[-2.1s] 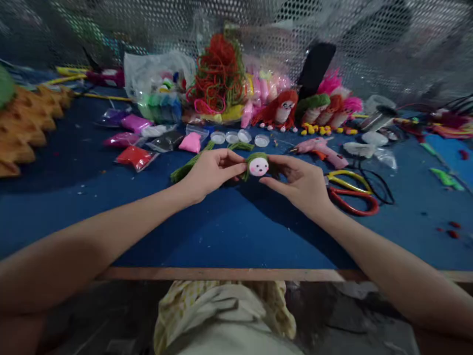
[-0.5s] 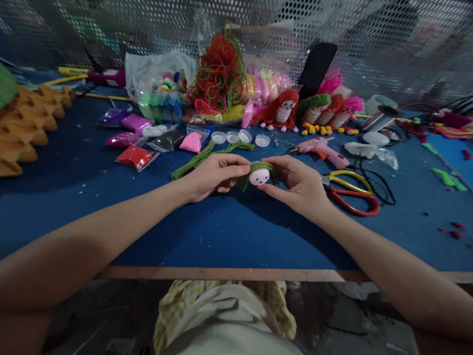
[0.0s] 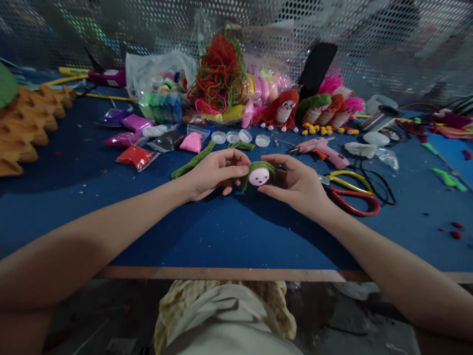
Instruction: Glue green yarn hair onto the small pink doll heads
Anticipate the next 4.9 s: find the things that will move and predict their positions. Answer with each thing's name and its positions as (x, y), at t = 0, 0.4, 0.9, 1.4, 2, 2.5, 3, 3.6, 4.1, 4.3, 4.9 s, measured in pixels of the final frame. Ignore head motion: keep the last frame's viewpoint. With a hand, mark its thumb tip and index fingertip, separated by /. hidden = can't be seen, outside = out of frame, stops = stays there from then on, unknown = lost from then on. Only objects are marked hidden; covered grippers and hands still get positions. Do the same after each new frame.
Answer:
left hand: (254, 173)/(247, 166) (253, 167)/(244, 163) (257, 174)/(249, 160) (252, 169)/(253, 160) (257, 170)/(251, 173) (255, 170)/(251, 174) (259, 177)/(256, 171) (256, 171)/(253, 167) (257, 173)/(252, 170) (257, 178)/(250, 176) (258, 180)/(247, 177)
right hand: (259, 189)/(260, 159) (268, 172)/(258, 164) (270, 172)/(260, 157) (260, 186)/(257, 159) (254, 196)/(250, 169) (264, 178)/(258, 170) (267, 170)/(262, 168) (273, 165)/(266, 163) (272, 166)/(267, 162) (271, 169)/(267, 165) (279, 165)/(262, 161)

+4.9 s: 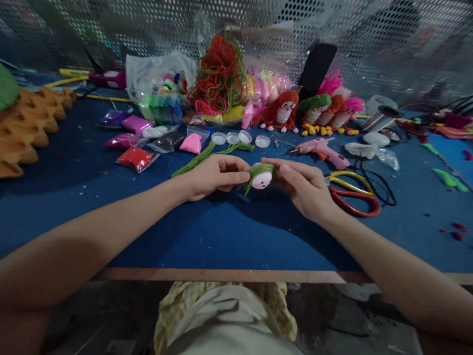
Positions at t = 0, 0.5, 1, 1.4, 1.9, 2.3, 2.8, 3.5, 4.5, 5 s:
pink doll head with green yarn hair: (262, 178) (259, 180) (259, 182) (259, 186) (257, 175) (247, 152) (254, 173) (255, 171) (255, 170) (252, 174)
left hand: (259, 181)/(247, 178) (257, 177)/(250, 178) (256, 178)/(253, 181) (255, 180)/(254, 183) (252, 171)/(256, 172) (236, 149)/(245, 151) (249, 165)/(254, 166) (248, 166)/(253, 164) (249, 167)/(252, 164) (249, 167)/(250, 167)
right hand: (279, 166)/(262, 162) (281, 179)/(262, 166) (286, 182)/(262, 161) (284, 187)/(262, 158) (293, 166)/(298, 175) (303, 150)/(305, 175) (277, 170)/(265, 162) (278, 167)/(273, 171) (265, 179)/(266, 174) (276, 164)/(277, 182)

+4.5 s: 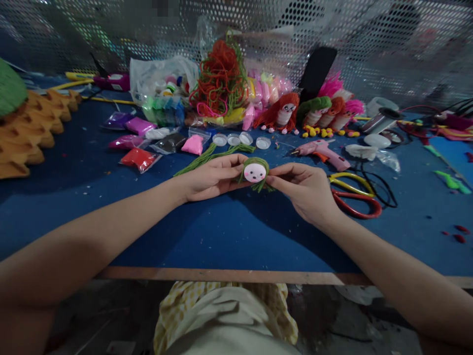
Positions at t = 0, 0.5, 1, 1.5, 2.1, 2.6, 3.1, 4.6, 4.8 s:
pink doll head with green yarn hair: (255, 172) (252, 175) (259, 176) (252, 187) (253, 188) (252, 187) (252, 188) (270, 155) (273, 153)
left hand: (249, 168)/(252, 165) (249, 169)/(250, 168) (250, 177)/(255, 171) (260, 175)/(254, 180) (262, 175)/(259, 181) (261, 215)/(263, 173) (260, 211)/(262, 177) (248, 160)/(247, 164) (259, 188)/(259, 189)
right hand: (265, 181)/(266, 175) (276, 165)/(277, 183) (269, 173)/(269, 169) (260, 183)/(260, 172) (263, 182)/(261, 172) (264, 178)/(265, 171) (265, 176)/(266, 171) (281, 162)/(282, 163) (282, 157)/(282, 160)

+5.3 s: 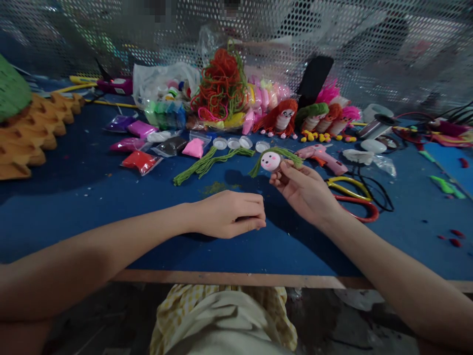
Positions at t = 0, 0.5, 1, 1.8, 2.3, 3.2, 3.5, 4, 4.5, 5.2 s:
pink doll head with green yarn hair: (271, 160) (270, 159) (268, 160) (260, 170) (251, 181) (256, 186) (246, 174) (246, 174) (248, 177) (289, 132)
pink hot glue gun: (319, 154) (319, 154) (319, 154) (319, 154) (319, 154) (319, 154) (319, 154) (321, 145) (328, 128) (339, 129)
left hand: (264, 225)/(258, 232) (263, 227)/(260, 229) (260, 209)/(266, 198) (254, 182)/(247, 154) (258, 195)/(256, 174) (264, 199)/(259, 175) (258, 184)/(251, 171) (257, 183)/(250, 172) (257, 190)/(252, 175) (303, 132)/(295, 137)
right hand: (281, 163)/(283, 166) (280, 163)/(280, 166) (277, 166)/(279, 168) (269, 174)/(268, 173) (260, 186)/(261, 180) (294, 157)/(291, 158) (327, 164)/(336, 170) (323, 159)/(334, 149) (335, 142)/(337, 123) (332, 146)/(338, 133)

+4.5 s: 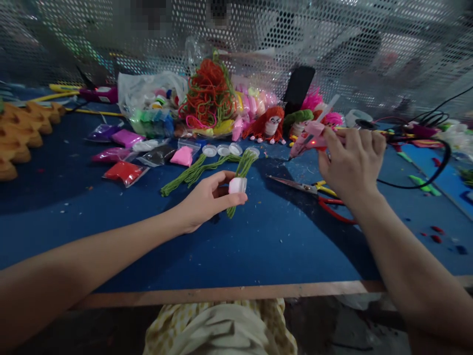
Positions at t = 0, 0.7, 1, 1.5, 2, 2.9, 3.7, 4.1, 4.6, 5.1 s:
pink doll head with green yarn hair: (238, 185) (277, 139) (275, 140) (276, 137) (258, 169) (247, 187) (246, 187) (245, 186) (244, 185) (233, 174)
pink hot glue gun: (312, 136) (322, 136) (324, 135) (382, 109) (372, 115) (309, 156) (307, 155) (308, 155) (308, 156) (325, 150)
left hand: (247, 198)/(242, 182) (291, 139)/(283, 143) (290, 137)/(277, 144) (290, 135)/(277, 142) (272, 179)/(262, 169) (255, 202)/(246, 177) (254, 203)/(246, 178) (254, 201)/(245, 178) (253, 199)/(243, 179) (242, 185)/(231, 168)
right hand: (321, 147)/(322, 130) (319, 152)/(324, 138) (320, 151)/(325, 139) (356, 134)/(364, 136) (345, 138)/(349, 138) (297, 172)/(309, 171) (306, 170)/(316, 179) (308, 169)/(318, 181) (308, 171)/(317, 180) (308, 167)/(325, 163)

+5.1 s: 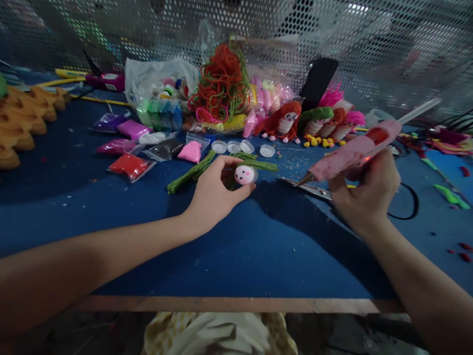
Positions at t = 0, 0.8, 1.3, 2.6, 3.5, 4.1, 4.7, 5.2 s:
pink doll head with green yarn hair: (245, 174) (263, 191) (267, 195) (265, 194) (264, 193) (258, 183) (259, 183) (255, 181)
pink hot glue gun: (356, 153) (321, 164) (326, 165) stops
left hand: (254, 186)/(243, 167) (261, 198)/(266, 172) (263, 204)/(272, 178) (265, 204)/(263, 179) (262, 202)/(263, 180) (259, 195)/(255, 162) (260, 196)/(258, 169) (256, 192)/(254, 166)
right hand: (329, 170)/(350, 167) (327, 170)/(315, 159) (293, 202)/(282, 195) (287, 204)/(277, 198) (309, 211)/(278, 193) (306, 216)/(276, 194) (320, 225)/(287, 192) (294, 209)/(282, 179)

